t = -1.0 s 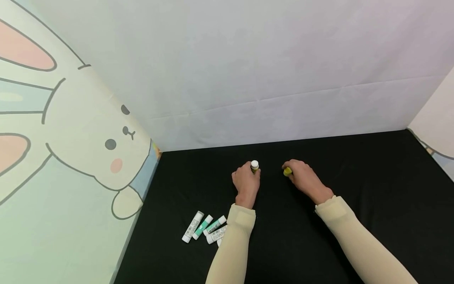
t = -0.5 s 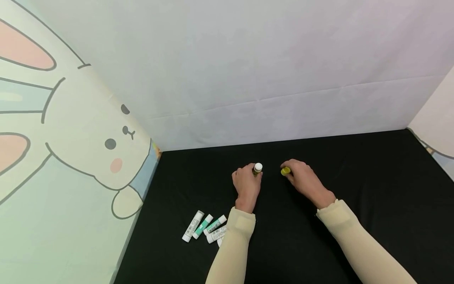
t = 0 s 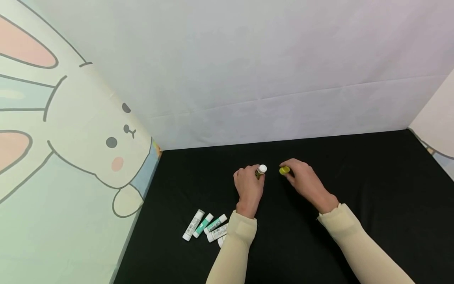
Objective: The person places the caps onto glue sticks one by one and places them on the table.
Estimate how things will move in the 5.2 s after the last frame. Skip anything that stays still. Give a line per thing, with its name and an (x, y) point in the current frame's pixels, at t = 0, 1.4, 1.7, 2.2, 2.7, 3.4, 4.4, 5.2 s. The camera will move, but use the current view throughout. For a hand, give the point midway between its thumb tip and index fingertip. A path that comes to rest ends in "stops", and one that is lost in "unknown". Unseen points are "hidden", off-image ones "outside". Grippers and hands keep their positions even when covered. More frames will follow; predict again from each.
yellow glue stick body: (261, 171) (265, 180) (265, 182) (265, 186) (265, 190) (265, 191) (263, 194) (265, 202)
yellow glue stick cap: (284, 170) (280, 175) (277, 180) (274, 186) (274, 189) (274, 191) (272, 194) (271, 201)
left hand: (265, 172) (267, 180) (268, 182) (269, 185) (270, 190) (270, 191) (270, 193) (271, 202)
right hand: (285, 172) (282, 180) (278, 184) (276, 190) (275, 193) (275, 194) (274, 199) (272, 208)

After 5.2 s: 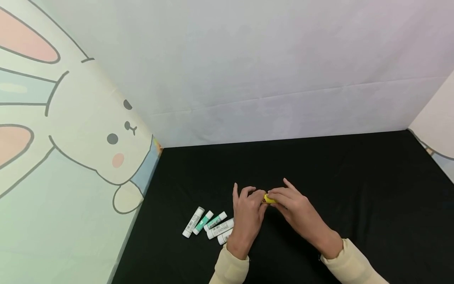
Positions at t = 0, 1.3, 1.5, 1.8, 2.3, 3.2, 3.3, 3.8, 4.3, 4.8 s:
yellow glue stick body: (265, 200) (264, 200) (264, 202) (265, 205) (260, 212) (253, 222) (253, 223) (250, 231) (247, 239) (244, 242)
yellow glue stick cap: (271, 199) (272, 200) (272, 201) (273, 204) (269, 209) (262, 218) (262, 219) (260, 226) (256, 233) (253, 236)
left hand: (271, 200) (269, 201) (269, 202) (269, 205) (265, 212) (258, 225) (258, 227) (254, 234) (251, 243) (248, 247)
right hand: (272, 205) (272, 205) (272, 205) (272, 209) (271, 214) (274, 212) (274, 211) (275, 212) (277, 211) (281, 209)

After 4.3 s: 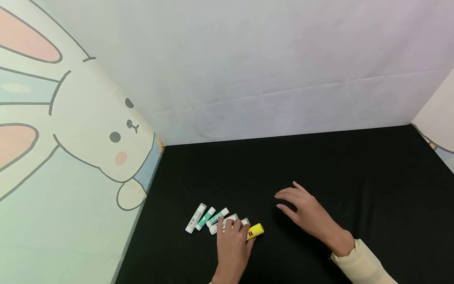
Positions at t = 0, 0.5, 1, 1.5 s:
left hand: (253, 238) (250, 242) (247, 246) (246, 245)
right hand: (279, 207) (283, 205) (288, 203) (294, 202)

